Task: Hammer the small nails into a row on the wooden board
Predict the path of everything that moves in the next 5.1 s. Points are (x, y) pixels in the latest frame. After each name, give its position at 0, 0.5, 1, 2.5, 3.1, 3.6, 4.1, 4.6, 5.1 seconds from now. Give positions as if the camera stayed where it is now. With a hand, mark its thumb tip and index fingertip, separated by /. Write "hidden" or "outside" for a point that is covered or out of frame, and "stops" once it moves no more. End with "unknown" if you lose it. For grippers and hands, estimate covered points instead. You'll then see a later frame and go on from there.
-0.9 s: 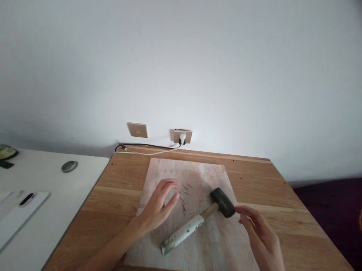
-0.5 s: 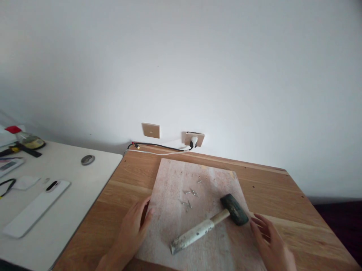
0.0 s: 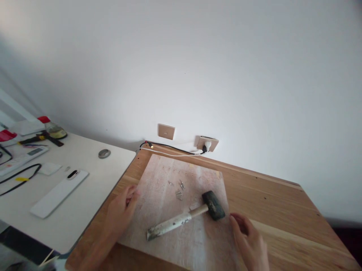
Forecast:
pale wooden board: (180, 209) (152, 198) (151, 198) (204, 214) stops
black-headed mallet: (191, 215) (191, 215) (191, 215) (223, 234) (251, 233) (249, 233) (248, 233) stops
small metal nail: hidden hidden hidden hidden hidden hidden (218, 189) (230, 199) (227, 206)
left hand: (138, 191)/(138, 189) (109, 177)/(108, 180) (107, 177)/(108, 182) (155, 193)/(158, 186) (212, 215)/(210, 214) (214, 212)/(216, 216) (216, 186)/(216, 187) (229, 199)/(229, 201) (224, 206)/(226, 207)
right hand: (232, 217)/(229, 217) (196, 200)/(193, 202) (194, 200)/(193, 202) (216, 223)/(213, 234) (247, 228)/(255, 213) (249, 227)/(250, 217) stops

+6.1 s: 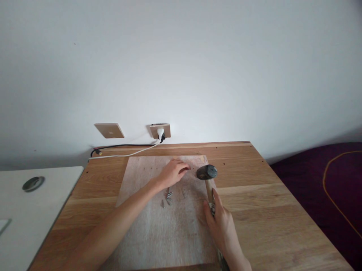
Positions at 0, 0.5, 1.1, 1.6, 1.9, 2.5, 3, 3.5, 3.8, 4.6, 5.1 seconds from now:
black-headed mallet: (212, 203) (213, 203) (209, 194) (216, 200) (212, 196) (214, 195) (208, 197) (210, 197) (206, 195) (210, 195) (211, 195)
left hand: (186, 170)/(190, 171) (185, 172)/(186, 173) (184, 173)/(187, 164) (185, 171)/(186, 163) (185, 173)/(187, 167) (186, 174)/(189, 164) (186, 175)/(190, 163) (184, 174)/(188, 163) (185, 174)/(188, 161) stops
right hand: (207, 201)/(210, 189) (207, 199)/(208, 190) (202, 192)/(199, 185) (208, 195)/(207, 189) (204, 193)/(202, 187) (206, 192)/(207, 184) (202, 195)/(202, 184) (203, 194)/(203, 184) (201, 193)/(200, 182) (203, 193)/(205, 183) (204, 193)/(205, 182)

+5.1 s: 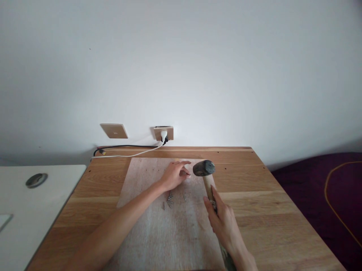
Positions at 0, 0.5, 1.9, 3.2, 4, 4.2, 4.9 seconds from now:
black-headed mallet: (212, 199) (212, 198) (206, 200) (220, 206) (218, 201) (216, 198) (214, 198)
small metal nail: (189, 175) (188, 173) (185, 174) (197, 169) stops
left hand: (189, 177)/(193, 165) (188, 175)/(191, 165) (184, 176)/(187, 167) (195, 170)/(198, 171) (193, 171)/(198, 168) (194, 172)/(199, 166) (194, 172)/(199, 164)
right hand: (206, 197)/(207, 186) (205, 194)/(206, 185) (200, 197)/(198, 185) (214, 200)/(213, 192) (211, 195)/(212, 186) (208, 193)/(209, 183) (207, 192)/(208, 182)

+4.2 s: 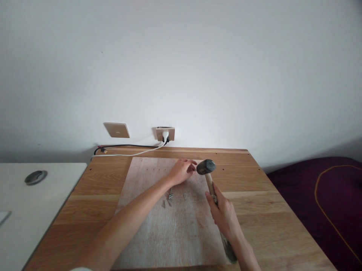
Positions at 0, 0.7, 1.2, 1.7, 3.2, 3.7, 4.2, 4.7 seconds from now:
black-headed mallet: (214, 197) (212, 196) (212, 197) (215, 202) (213, 203) (203, 194) (208, 203) (205, 203)
small metal nail: (184, 196) (184, 196) (184, 196) (184, 196) (188, 169) stops
left hand: (193, 172)/(198, 167) (193, 172)/(198, 164) (194, 172)/(198, 164) (192, 173)/(195, 166) (186, 170)/(188, 171) (183, 171)/(189, 163) (171, 189)/(180, 190) (175, 176)/(178, 177)
right hand: (207, 191)/(208, 182) (206, 191)/(207, 182) (206, 191)/(207, 182) (209, 197)/(211, 187) (208, 199)/(208, 191) (197, 189)/(197, 179) (202, 201)/(203, 191) (199, 202)/(200, 192)

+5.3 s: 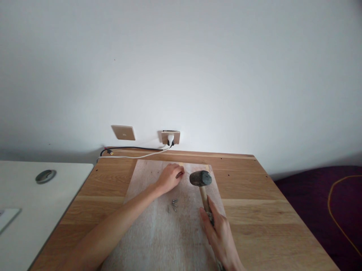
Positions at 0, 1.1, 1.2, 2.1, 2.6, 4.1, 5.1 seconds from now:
black-headed mallet: (208, 210) (199, 200) (199, 200) (209, 212) (214, 211) (213, 211) (193, 199)
left hand: (181, 174)/(183, 176) (181, 175)/(187, 167) (182, 175)/(186, 168) (172, 204)/(177, 208) (173, 195)/(175, 197) (176, 174)/(178, 175) (174, 175)/(180, 168)
right hand: (202, 209)/(202, 197) (195, 197)/(194, 185) (196, 196)/(194, 184) (203, 209)/(204, 197) (207, 209)/(210, 199) (206, 208)/(206, 200) (188, 195)/(188, 184)

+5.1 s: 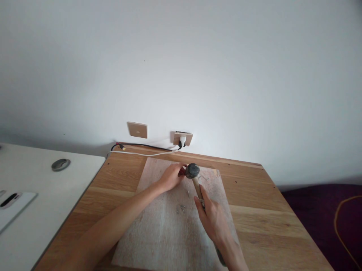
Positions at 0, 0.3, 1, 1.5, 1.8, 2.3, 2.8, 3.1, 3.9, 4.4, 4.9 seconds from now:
black-headed mallet: (202, 201) (204, 202) (214, 213) (212, 213) (201, 202) (197, 199) (197, 200) (208, 207) (209, 211) (198, 202) (189, 197)
small metal nail: hidden hidden (183, 176) (178, 172) (179, 171) (179, 173) (178, 173) (179, 173) (179, 173) hidden hidden
left hand: (183, 176)/(189, 169) (183, 177)/(187, 170) (182, 180)/(185, 180) (178, 174)/(178, 176) (176, 174)/(180, 170) (176, 175)/(181, 166) (176, 176)/(178, 172) (184, 211)/(182, 213) (172, 172)/(175, 172) (171, 173)/(175, 174) (169, 175)/(175, 164)
right hand: (198, 197)/(197, 186) (200, 200)/(200, 189) (209, 211)/(209, 199) (208, 211)/(207, 198) (197, 198)/(196, 187) (191, 195)/(191, 183) (193, 197)/(193, 186) (203, 205)/(204, 195) (203, 209)/(202, 200) (192, 199)/(192, 190) (183, 193)/(183, 182)

